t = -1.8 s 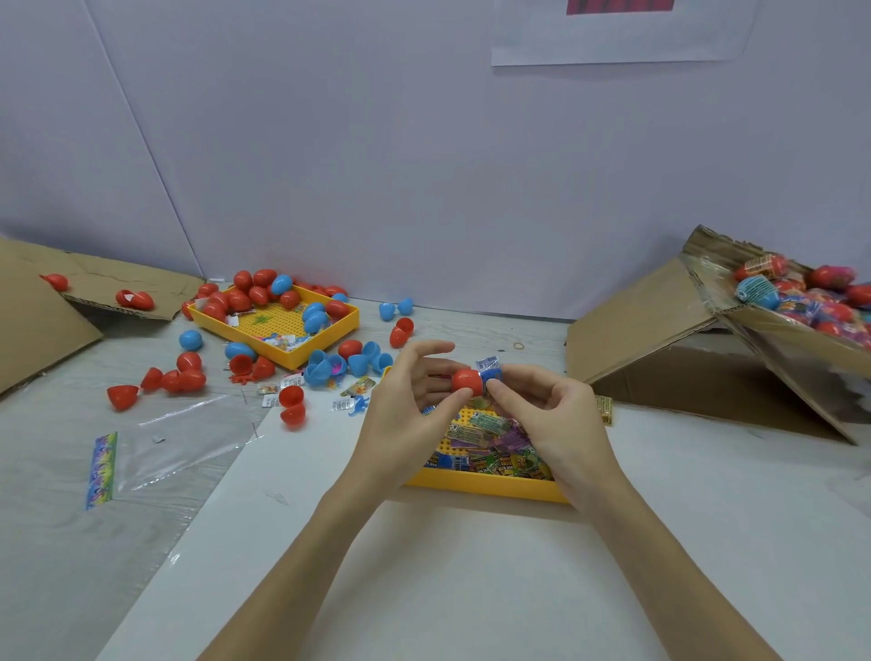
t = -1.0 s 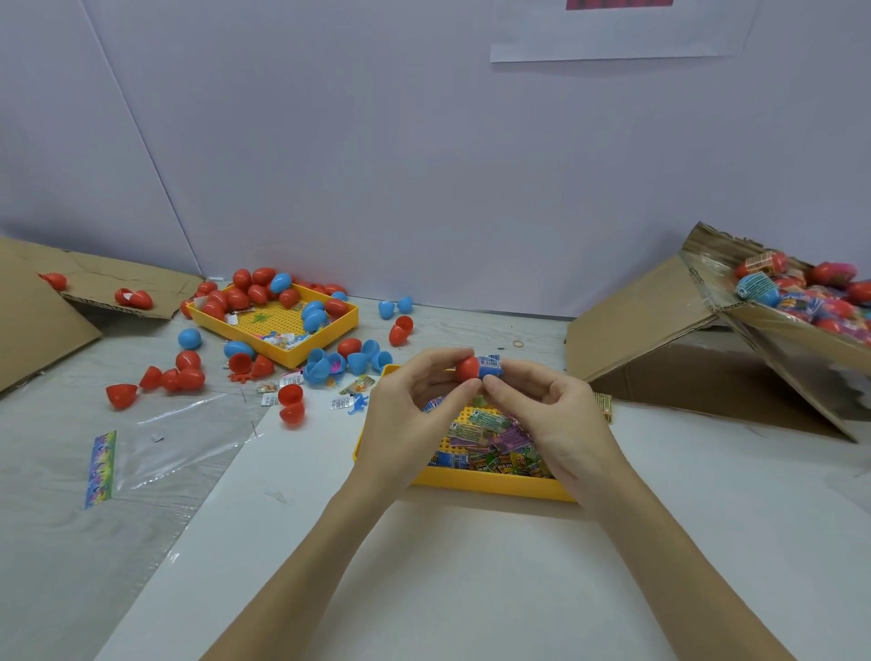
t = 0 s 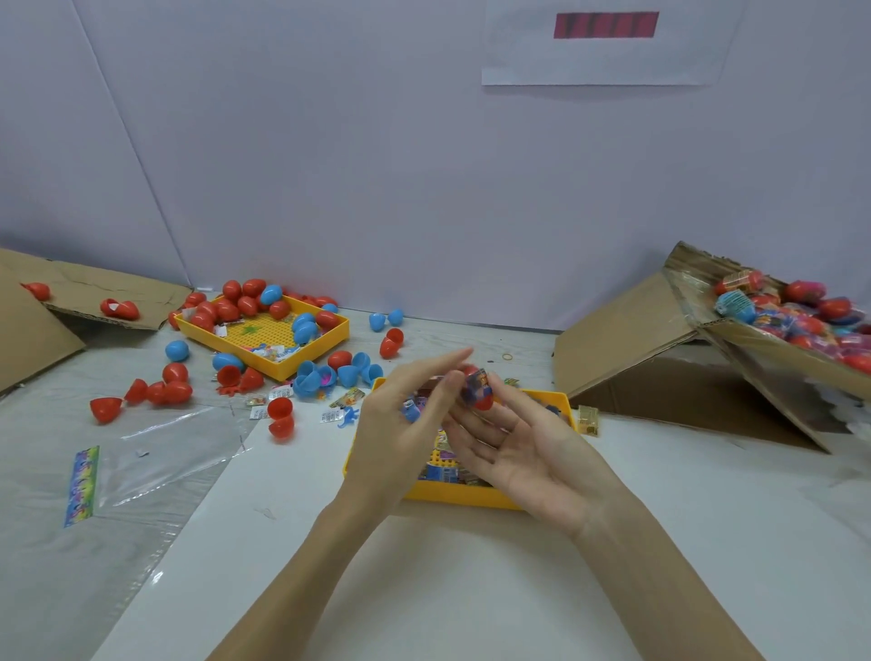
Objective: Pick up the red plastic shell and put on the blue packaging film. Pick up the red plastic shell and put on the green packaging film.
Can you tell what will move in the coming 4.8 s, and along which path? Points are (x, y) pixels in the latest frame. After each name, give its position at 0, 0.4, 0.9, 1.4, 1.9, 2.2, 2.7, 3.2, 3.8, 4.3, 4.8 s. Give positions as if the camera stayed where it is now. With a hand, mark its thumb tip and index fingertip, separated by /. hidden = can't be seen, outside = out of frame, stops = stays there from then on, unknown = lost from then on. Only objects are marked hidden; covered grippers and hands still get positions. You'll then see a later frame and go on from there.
red plastic egg shell: (339, 360) (339, 360) (366, 363) (392, 366) (412, 406) (421, 427) (434, 414) (459, 416) (454, 403) stops
green packaging film: hidden hidden hidden hidden (471, 412) (465, 417) (466, 412) (479, 410) (475, 397) stops
left hand: (452, 373)/(466, 345) (393, 363)/(403, 364) (335, 356)/(351, 348) (393, 355)/(401, 342) (442, 402)/(423, 381) (456, 418)/(451, 410) (455, 421)/(459, 388) (461, 429)/(460, 395) (458, 422)/(457, 382) (455, 414)/(442, 365) (452, 412)/(442, 360)
right hand: (476, 379)/(443, 396) (678, 279)/(615, 265) (516, 397)/(495, 411) (474, 433)/(477, 429) (488, 405)/(483, 419) (476, 411)/(473, 425) (478, 413)/(478, 432) (494, 392)/(477, 430) (479, 410)/(473, 389) (479, 406)/(470, 397) (475, 403)/(471, 392)

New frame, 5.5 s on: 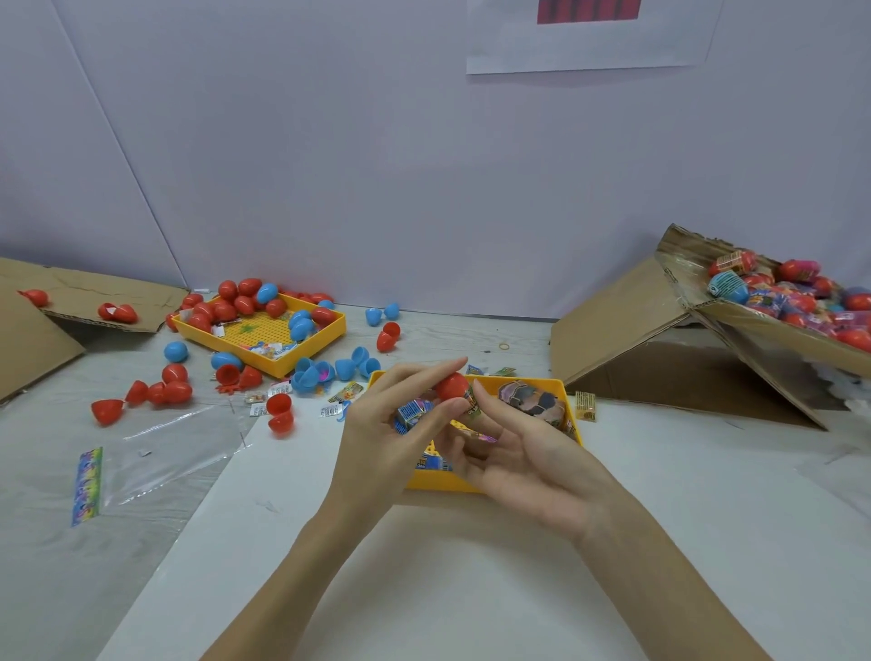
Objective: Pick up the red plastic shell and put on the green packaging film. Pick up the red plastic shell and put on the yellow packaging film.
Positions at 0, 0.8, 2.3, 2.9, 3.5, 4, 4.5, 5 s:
red plastic egg shell: (453, 388) (708, 248) hidden hidden hidden hidden hidden hidden
green packaging film: (470, 398) (729, 243) hidden hidden hidden hidden hidden hidden
red plastic egg shell: hidden hidden hidden (426, 371) (428, 383) (411, 382) (410, 393) (415, 394)
yellow packaging film: hidden hidden hidden hidden (447, 433) (447, 411) (443, 397) (466, 386)
left hand: (460, 401)/(457, 353) (386, 360)/(416, 354) (274, 325)/(287, 317) (440, 384)/(434, 345) (444, 396)/(443, 358) (423, 373)/(427, 360) (454, 391)/(449, 377) (458, 396)/(463, 385)
right hand: (466, 384)/(430, 398) (713, 253)/(638, 234) (486, 366)/(463, 400) (487, 378)/(468, 383) (440, 431)/(454, 416) (448, 412)/(456, 416) (449, 396)/(440, 402) (478, 371)/(453, 385)

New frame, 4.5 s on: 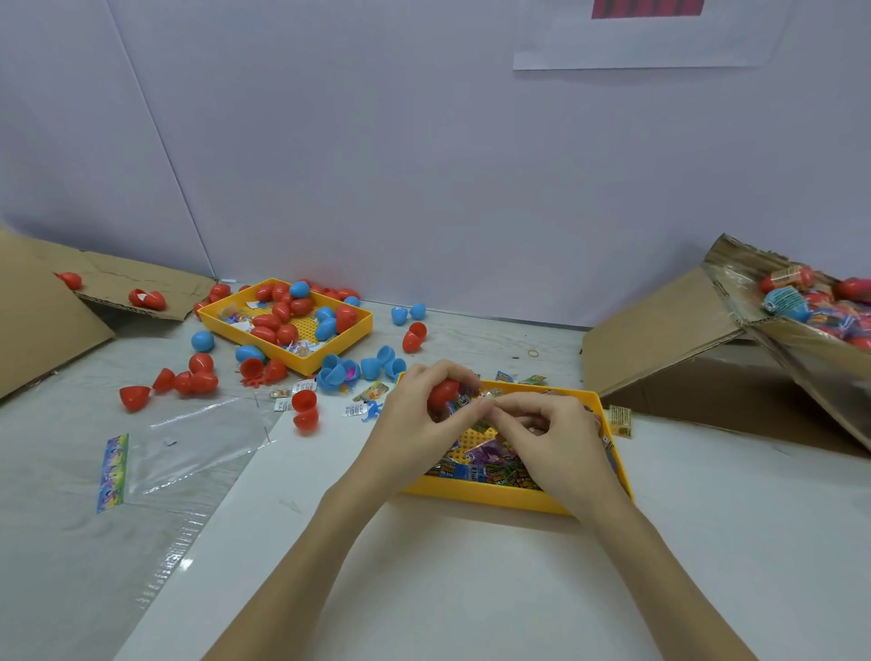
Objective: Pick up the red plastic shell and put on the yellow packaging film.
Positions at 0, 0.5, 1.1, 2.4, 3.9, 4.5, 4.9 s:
red plastic egg shell: (442, 398) (448, 400) (465, 393) (481, 398) (479, 389) (492, 383) (497, 377)
yellow packaging film: (476, 405) (502, 395) (496, 397) (508, 400) (498, 387) (504, 395) (506, 392)
left hand: (488, 399)/(483, 384) (494, 405)/(500, 393) (462, 388)/(483, 376) (489, 399)/(484, 378) (484, 399)/(478, 366) (498, 402)/(496, 346) (494, 395)/(493, 339)
right hand: (483, 404)/(474, 409) (515, 380)/(487, 392) (519, 391)/(513, 385) (517, 380)/(506, 385) (495, 401)/(500, 379) (513, 387)/(489, 382) (509, 378)/(486, 383)

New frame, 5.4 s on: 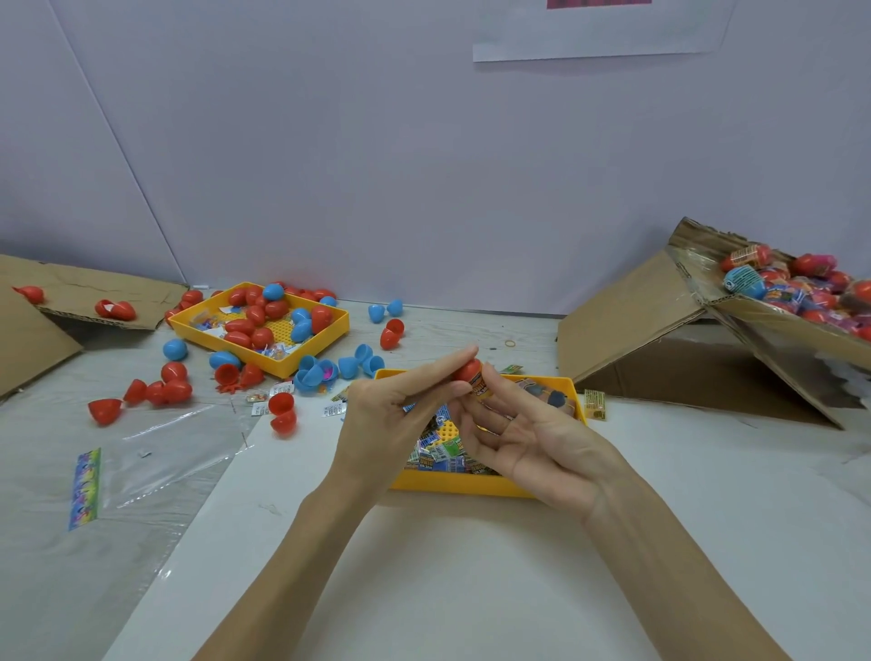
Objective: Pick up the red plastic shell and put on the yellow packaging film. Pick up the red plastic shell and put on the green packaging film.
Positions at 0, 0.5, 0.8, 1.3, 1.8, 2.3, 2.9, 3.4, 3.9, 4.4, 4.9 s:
red plastic egg shell: (468, 371) (617, 294) hidden hidden hidden hidden hidden hidden hidden hidden hidden
yellow packaging film: (476, 384) (626, 283) hidden hidden hidden hidden hidden hidden hidden hidden hidden
red plastic egg shell: (240, 327) (240, 327) (240, 327) (292, 343) (358, 364) (443, 390) (429, 389) (419, 405) (422, 388) (462, 398) (457, 396)
green packaging film: hidden hidden hidden hidden hidden (459, 448) (470, 398) (470, 403) (469, 413) (484, 398) (472, 392)
left hand: (457, 390)/(458, 341) (405, 346)/(423, 328) (396, 348)/(409, 343) (244, 323)/(242, 306) (272, 316)/(259, 300) (462, 403)/(467, 378) (445, 400)/(441, 372) (460, 401)/(455, 394) (442, 385)/(443, 341) (454, 394)/(456, 375) (459, 397)/(448, 373)
right hand: (475, 371)/(456, 381) (622, 281)/(562, 288) (642, 292)/(593, 294) (514, 375)/(486, 397) (495, 397)/(479, 409) (454, 437)/(468, 433) (488, 394)/(489, 392) (479, 398)/(478, 389) (477, 407)/(476, 416) (492, 379)/(484, 391) (482, 393)/(476, 387)

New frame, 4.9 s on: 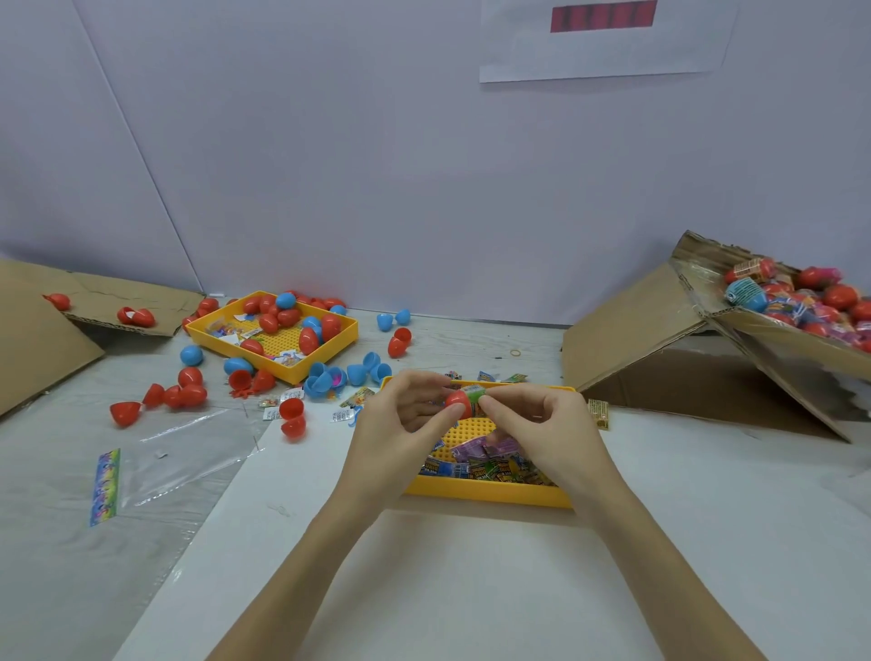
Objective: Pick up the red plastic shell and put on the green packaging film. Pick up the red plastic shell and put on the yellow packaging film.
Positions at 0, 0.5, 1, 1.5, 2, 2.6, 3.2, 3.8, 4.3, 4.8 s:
red plastic egg shell: (459, 402) (459, 396) (462, 384) (463, 387) (469, 394) (794, 257) hidden hidden hidden hidden
green packaging film: (475, 399) (475, 387) (480, 385) (474, 399) (472, 399) (811, 250) hidden hidden hidden hidden
red plastic egg shell: (252, 346) (252, 346) (252, 346) (252, 346) (252, 346) (252, 346) (270, 329) (285, 316) (420, 393) (421, 395)
left hand: (462, 404)/(452, 381) (458, 399)/(457, 376) (471, 401)/(465, 353) (458, 385)/(477, 363) (452, 386)/(471, 359) (421, 366)/(451, 361) (300, 324)/(301, 317) (298, 304)/(303, 309) (450, 405)/(441, 384) (436, 396)/(454, 370)
right hand: (485, 400)/(479, 394) (479, 398)/(482, 377) (483, 394)/(478, 381) (472, 389)/(438, 397) (473, 389)/(445, 394) (708, 266)/(652, 236) (495, 387)/(473, 408) (466, 422)/(464, 423) (475, 450)/(482, 445) (484, 423)/(484, 433)

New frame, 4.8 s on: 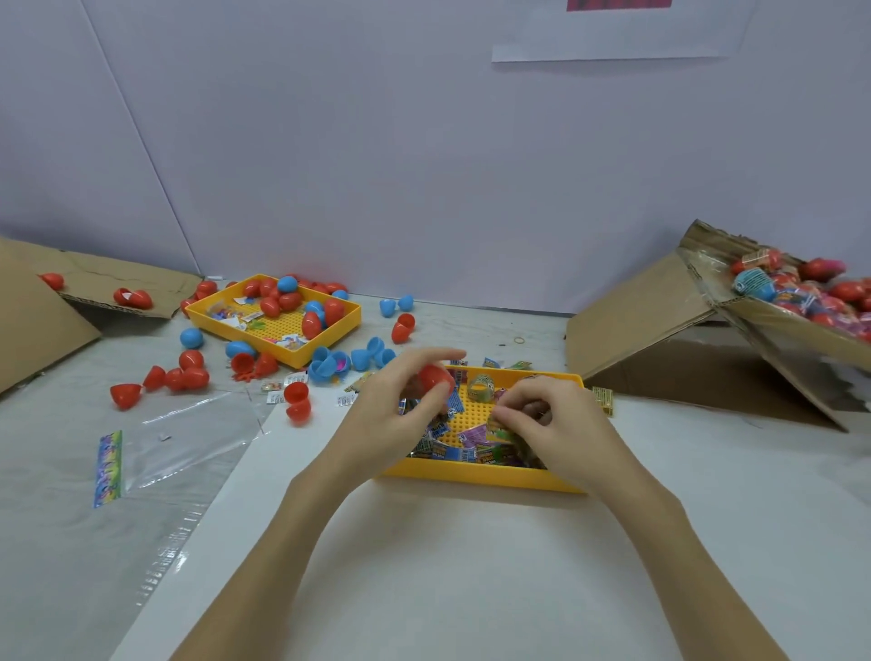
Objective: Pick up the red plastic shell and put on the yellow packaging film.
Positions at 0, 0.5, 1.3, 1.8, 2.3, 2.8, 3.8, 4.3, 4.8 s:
red plastic egg shell: (434, 379) (445, 405) (431, 395) (434, 388) (422, 393) (440, 391) (460, 387) (460, 391) (467, 380)
yellow packaging film: (498, 420) (492, 401) (482, 385) (487, 390) (478, 389) (505, 376) (488, 386) (487, 396) (487, 378)
left hand: (446, 381)/(465, 356) (491, 407)/(484, 394) (474, 392)/(472, 379) (478, 380)/(476, 364) (466, 376)/(467, 376) (465, 383)/(480, 362) (469, 401)/(468, 362) (470, 405)/(474, 366) (472, 394)/(446, 329)
right hand: (492, 409)/(493, 418) (494, 377)/(488, 379) (521, 357)/(481, 378) (496, 382)/(490, 366) (474, 396)/(473, 394) (509, 371)/(498, 367) (504, 372)/(486, 382) (501, 376)/(483, 395) (485, 383)/(484, 370)

